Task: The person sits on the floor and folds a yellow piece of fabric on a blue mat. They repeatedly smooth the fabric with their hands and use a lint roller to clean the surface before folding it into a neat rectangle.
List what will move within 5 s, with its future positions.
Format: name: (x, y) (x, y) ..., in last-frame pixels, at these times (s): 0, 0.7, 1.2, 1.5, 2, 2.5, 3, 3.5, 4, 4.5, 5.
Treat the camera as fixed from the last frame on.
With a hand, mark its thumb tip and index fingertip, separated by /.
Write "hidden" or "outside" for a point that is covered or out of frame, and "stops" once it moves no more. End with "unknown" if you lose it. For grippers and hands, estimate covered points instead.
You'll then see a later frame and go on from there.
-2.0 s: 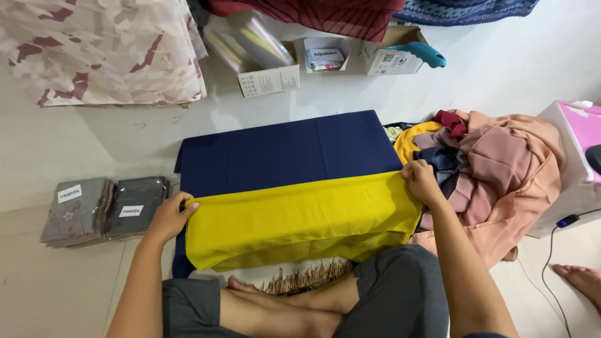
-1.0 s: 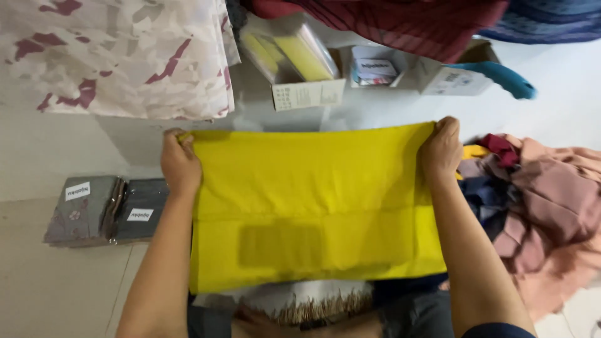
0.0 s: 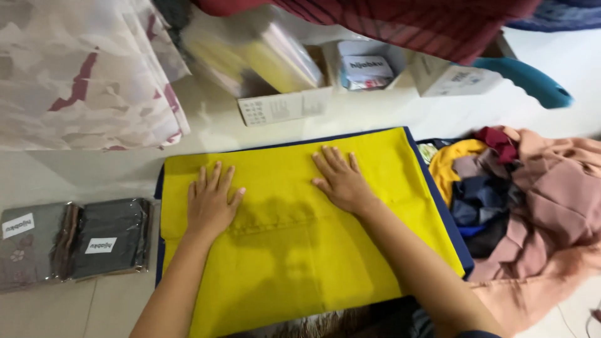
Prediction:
blue-handled lint roller: (512, 72) (512, 72) (407, 157) (234, 220) (243, 220) (271, 167) (311, 233) (323, 154) (380, 207) (379, 163) (414, 184)
left hand: (242, 188)/(231, 168) (243, 194)/(233, 173) (190, 216)/(183, 196) (189, 218)/(184, 199) (188, 221)/(180, 199) (184, 219)/(178, 198) (187, 218)/(180, 198) (186, 220)/(178, 199) (186, 219)/(178, 199) (185, 220)/(176, 199) (183, 222)/(174, 201)
right hand: (314, 182)/(314, 156) (548, 91)/(551, 51) (444, 212)/(459, 214) (253, 238)/(242, 219) (263, 246)/(255, 223) (279, 190)/(277, 169) (323, 268)/(325, 244) (328, 174)/(331, 156) (388, 237)/(391, 217) (386, 187)/(389, 171) (420, 212)/(426, 192)

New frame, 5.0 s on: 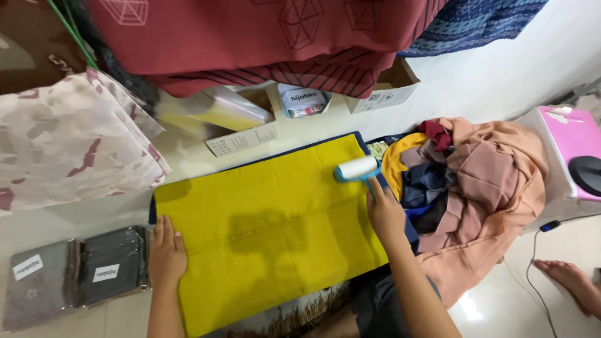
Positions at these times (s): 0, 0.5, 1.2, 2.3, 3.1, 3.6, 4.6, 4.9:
blue-handled lint roller: (361, 174) (361, 167) (214, 305) (289, 283) (413, 226) (393, 79) (401, 93) (401, 93)
left hand: (175, 232)/(165, 217) (174, 232)/(164, 217) (180, 280)/(173, 260) (176, 282)/(170, 261) (175, 281)/(170, 260) (181, 274)/(174, 259) (219, 319)/(230, 297) (183, 333)/(201, 310)
right hand: (368, 196)/(371, 179) (369, 190)/(372, 174) (243, 298)/(230, 291) (327, 277)/(306, 269) (441, 236)/(432, 219) (408, 93)/(413, 71) (380, 264)/(365, 254) (404, 259)/(390, 247)

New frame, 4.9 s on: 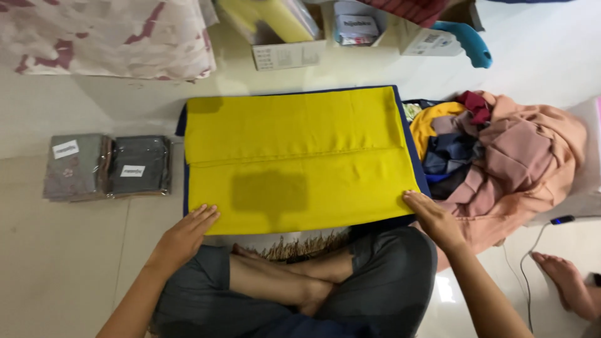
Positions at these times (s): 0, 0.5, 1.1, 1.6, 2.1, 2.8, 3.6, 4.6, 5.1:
yellow fabric: (299, 160) (301, 149) (290, 134) (291, 131) (302, 133) (305, 134) (309, 192) (302, 170) (302, 170)
left hand: (202, 229)/(220, 214) (188, 181)/(190, 184) (188, 108)/(181, 113) (194, 111)/(181, 103) (195, 114)/(190, 118) (196, 107)/(188, 102) (149, 159)/(135, 156) (295, 183)/(292, 159) (230, 176)/(218, 155)
right hand: (415, 210)/(405, 198) (428, 161)/(427, 155) (395, 92)/(395, 98) (393, 88)/(393, 91) (394, 90)/(394, 87) (396, 96)/(395, 96) (455, 152)/(465, 133) (293, 179)/(294, 156) (398, 148)/(410, 133)

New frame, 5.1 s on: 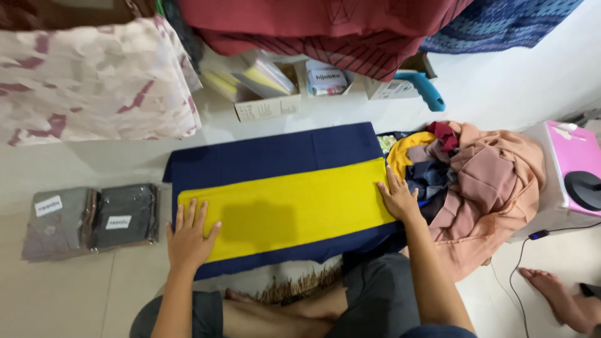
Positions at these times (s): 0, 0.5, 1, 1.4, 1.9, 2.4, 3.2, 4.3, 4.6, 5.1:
blue-handled lint roller: (420, 84) (406, 76) (306, 176) (224, 242) (369, 204) (316, 199) (354, 170) (379, 166) (398, 204) (384, 170)
left hand: (219, 223)/(206, 203) (218, 223)/(205, 204) (203, 222)/(200, 205) (203, 224)/(201, 205) (205, 223)/(201, 204) (205, 218)/(195, 199) (215, 216)/(209, 196) stops
right hand: (377, 182)/(386, 166) (398, 84)/(407, 70) (350, 196)/(339, 190) (252, 233)/(232, 236) (401, 205)/(379, 197) (341, 196)/(328, 185) (372, 167)/(361, 164) (384, 178)/(387, 166) (403, 221)/(405, 206) (390, 181)/(393, 170)

